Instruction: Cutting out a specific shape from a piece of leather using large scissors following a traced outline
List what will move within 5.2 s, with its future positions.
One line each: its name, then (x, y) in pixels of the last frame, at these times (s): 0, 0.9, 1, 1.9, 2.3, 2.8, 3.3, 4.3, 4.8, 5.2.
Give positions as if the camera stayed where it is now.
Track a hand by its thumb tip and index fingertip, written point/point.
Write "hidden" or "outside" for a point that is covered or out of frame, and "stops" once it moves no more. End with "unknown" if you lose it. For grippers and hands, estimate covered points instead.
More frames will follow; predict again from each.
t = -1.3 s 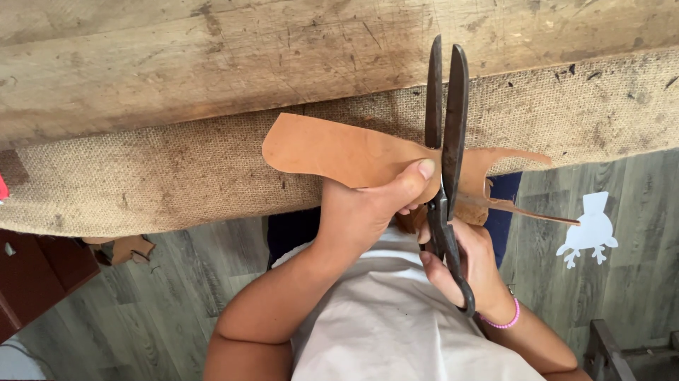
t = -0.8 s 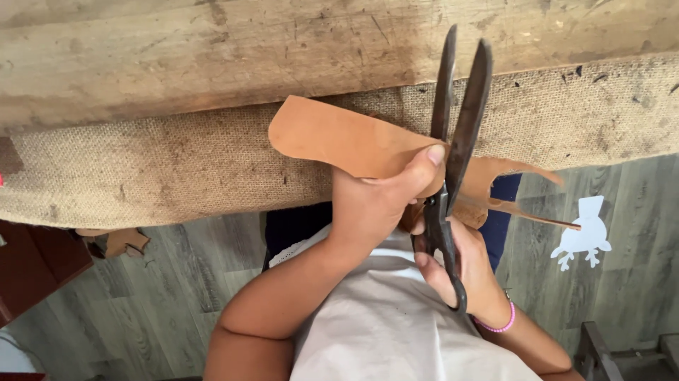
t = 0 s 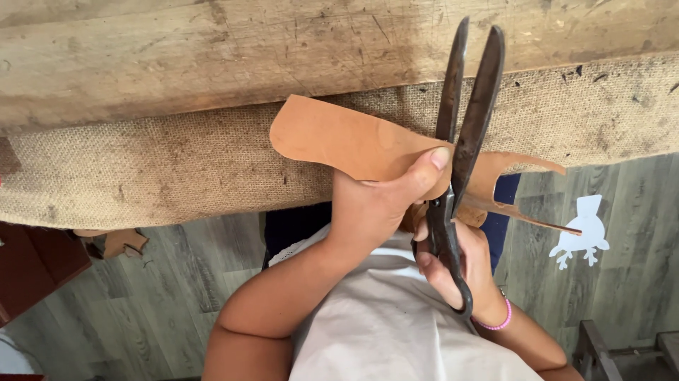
large black scissors: (447, 193) (447, 192) (450, 192) (501, 169) (551, 204) (401, 183) (291, 167) (562, 226) (549, 233) (538, 239)
small tan leather cutout: (359, 143) (355, 144) (357, 144) (338, 147) outside stops
large tan leather sheet: (481, 190) (481, 187) (482, 188) (445, 181) (445, 181) (445, 181) (482, 205) outside (623, 266) (582, 105)
left hand: (437, 154)/(418, 146) (439, 154)/(425, 145) (440, 155)/(426, 146) (412, 142)/(408, 122) outside unknown
right hand: (428, 256)/(421, 245) (421, 248)/(420, 232) (423, 248)/(422, 233) (448, 228)/(451, 227) (471, 244)/(483, 237) (181, 85)/(170, 101) (315, 186)/(305, 186) (498, 285)/(518, 227) unknown

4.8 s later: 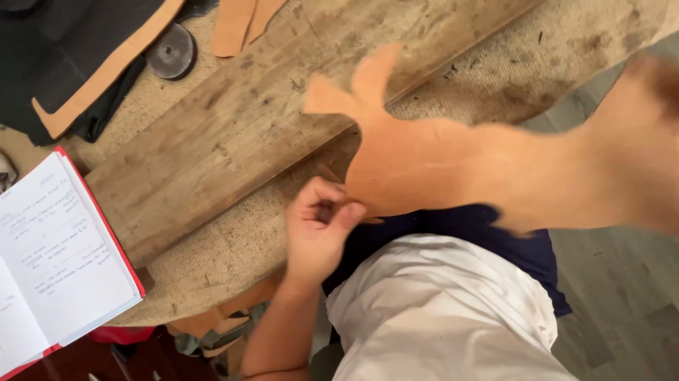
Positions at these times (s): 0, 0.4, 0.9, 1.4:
large black scissors: (504, 180) (492, 188) (475, 199) (422, 201)
large tan leather sheet: (488, 169) (406, 91) (392, 82) (402, 86)
left hand: (360, 203)/(343, 207) (295, 186)/(290, 191) (298, 177)/(300, 173) (286, 169)/(292, 173)

